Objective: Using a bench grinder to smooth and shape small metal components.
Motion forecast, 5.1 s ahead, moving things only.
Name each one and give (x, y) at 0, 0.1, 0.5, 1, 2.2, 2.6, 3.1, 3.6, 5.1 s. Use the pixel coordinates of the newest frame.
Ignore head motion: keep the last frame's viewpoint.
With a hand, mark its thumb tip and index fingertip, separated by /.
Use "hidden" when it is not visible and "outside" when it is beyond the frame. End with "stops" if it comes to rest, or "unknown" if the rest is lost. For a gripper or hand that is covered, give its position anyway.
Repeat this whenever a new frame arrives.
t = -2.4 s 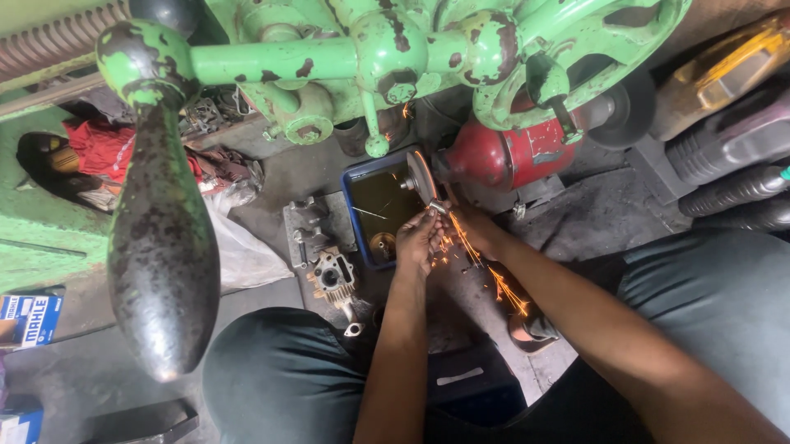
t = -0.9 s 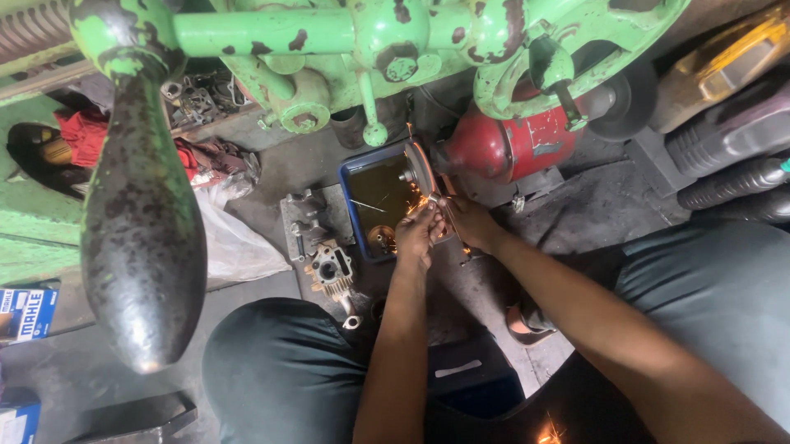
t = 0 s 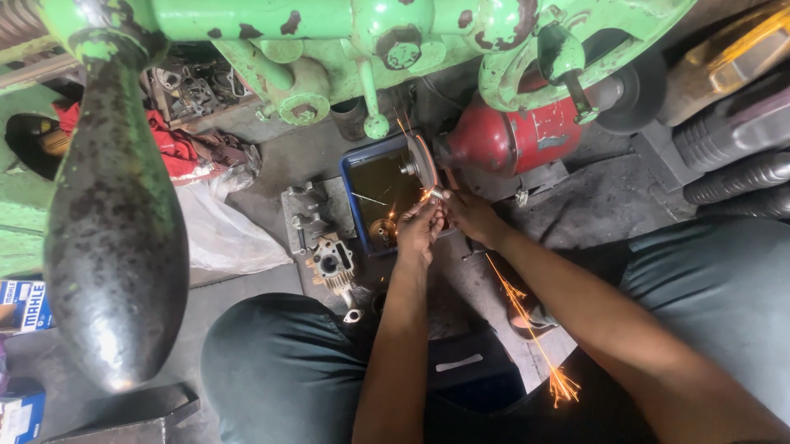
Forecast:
right hand: (446, 192)/(444, 210) (446, 189)/(449, 212) (443, 196)/(446, 200) (449, 189)/(448, 208) (446, 194)/(451, 203) (448, 191)/(445, 200) (445, 193)/(450, 193) (447, 188)/(439, 186) (452, 190)/(449, 213)

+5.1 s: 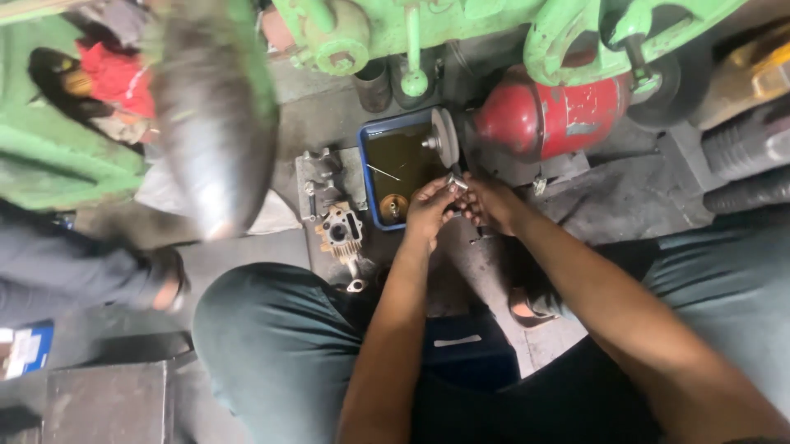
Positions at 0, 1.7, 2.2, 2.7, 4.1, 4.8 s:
right hand: (466, 177)/(461, 199) outside outside unknown

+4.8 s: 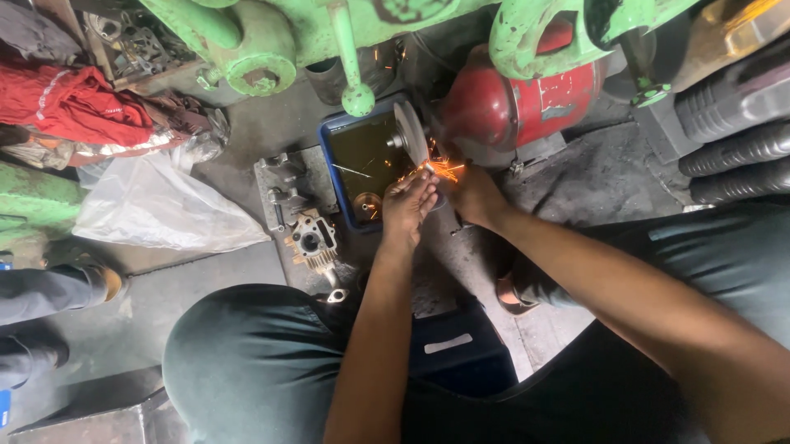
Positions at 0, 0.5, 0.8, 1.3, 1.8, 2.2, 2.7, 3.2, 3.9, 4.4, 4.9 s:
right hand: (437, 177)/(433, 164) (433, 176)/(433, 166) (436, 170)/(434, 180) (438, 170)/(435, 170) (437, 161)/(440, 186) (434, 165)/(434, 175) (437, 161)/(440, 173) (436, 165)/(435, 179) (435, 166)/(435, 176) (435, 159)/(437, 172) (435, 160)/(430, 161)

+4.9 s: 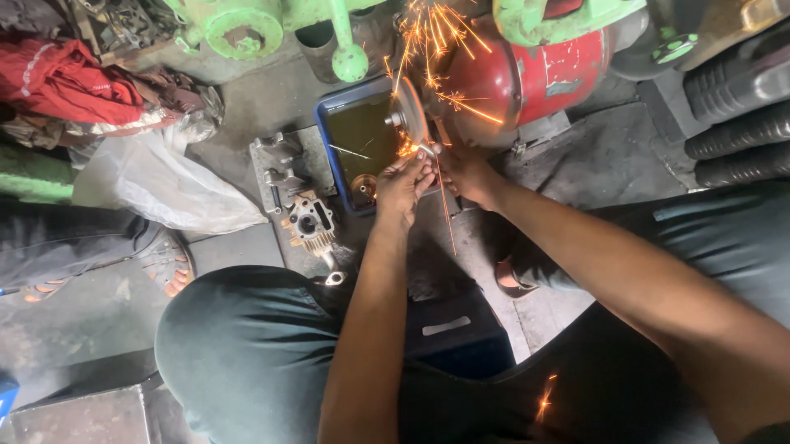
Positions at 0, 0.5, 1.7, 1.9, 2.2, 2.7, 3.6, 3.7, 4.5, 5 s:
right hand: (435, 148)/(430, 149) (432, 153)/(434, 154) (436, 147)/(433, 164) (438, 137)/(437, 166) (432, 152)/(437, 149) (435, 138)/(440, 168) (437, 138)/(443, 164) (437, 147)/(440, 158) (430, 145)/(440, 165) (431, 147)/(434, 167)

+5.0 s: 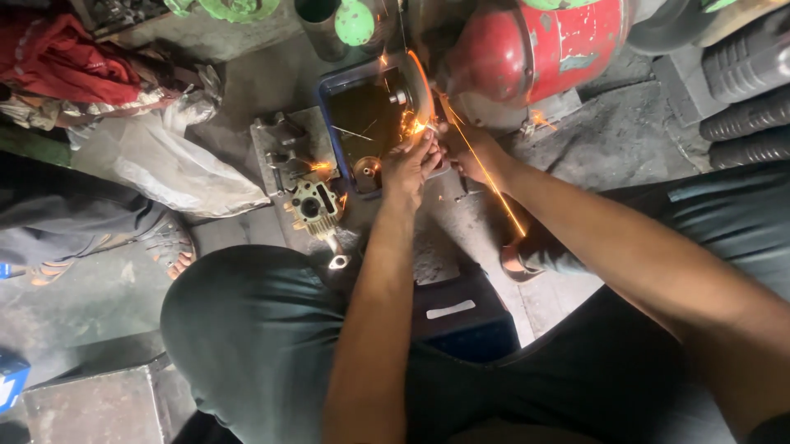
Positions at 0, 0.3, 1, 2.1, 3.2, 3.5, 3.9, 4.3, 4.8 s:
small shiny metal cylinder: (436, 127) (435, 126) (435, 127) (432, 125) (431, 124) (434, 127) (434, 147) (440, 143) (432, 131)
left hand: (428, 132)/(430, 132) (428, 131)/(431, 133) (426, 133)/(428, 130) (427, 131)/(430, 128) (425, 133)/(430, 129) (427, 133)/(429, 131) (436, 145)/(442, 147) (428, 145)/(428, 150) (424, 139)/(429, 135)
right hand: (440, 127)/(443, 148) (443, 117)/(451, 148) (443, 119)/(442, 147) (445, 120)/(446, 143) (436, 129)/(438, 127) (443, 123)/(444, 147) (447, 123)/(447, 137) (433, 154)/(442, 136) (436, 144)/(439, 139)

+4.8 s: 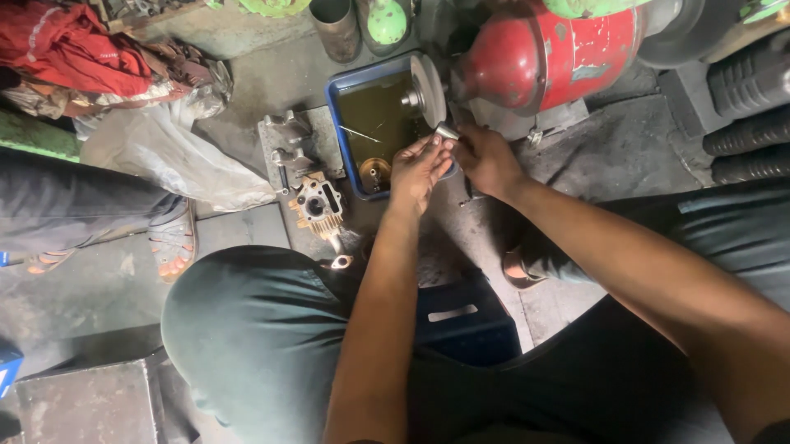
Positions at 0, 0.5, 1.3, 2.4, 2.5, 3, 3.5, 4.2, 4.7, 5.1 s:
right hand: (451, 145)/(454, 140) (449, 137)/(446, 150) (452, 130)/(451, 149) (457, 124)/(455, 148) (455, 130)/(456, 146) (454, 128)/(452, 150) (448, 135)/(451, 133) (457, 119)/(455, 144) (455, 127)/(451, 141) (457, 118)/(461, 148)

